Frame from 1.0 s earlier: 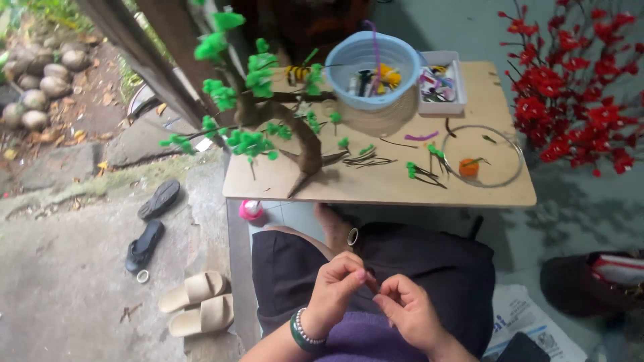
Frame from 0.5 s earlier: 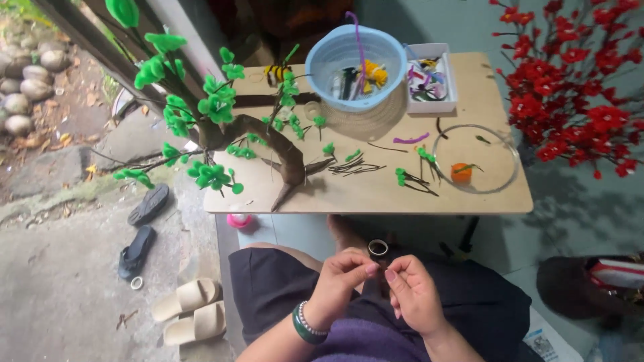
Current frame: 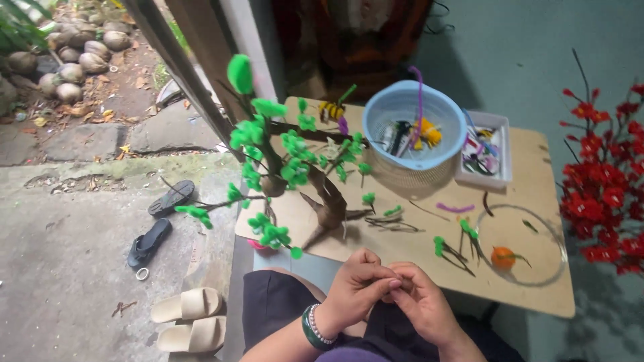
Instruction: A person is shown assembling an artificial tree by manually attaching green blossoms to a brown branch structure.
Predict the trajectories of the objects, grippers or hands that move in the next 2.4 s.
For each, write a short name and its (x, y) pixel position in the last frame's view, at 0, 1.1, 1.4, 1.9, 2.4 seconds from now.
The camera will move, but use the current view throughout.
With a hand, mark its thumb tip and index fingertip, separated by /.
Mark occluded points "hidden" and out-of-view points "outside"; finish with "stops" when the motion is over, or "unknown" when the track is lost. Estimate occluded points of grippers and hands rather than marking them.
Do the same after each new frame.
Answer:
left hand: (395, 282)/(398, 279) (392, 244)/(388, 251) (361, 252)/(368, 241) (383, 232)/(377, 232) (383, 230)/(386, 222)
right hand: (392, 291)/(388, 277) (389, 264)/(388, 252) (394, 252)/(395, 248) (392, 231)/(395, 228) (393, 231)/(393, 227)

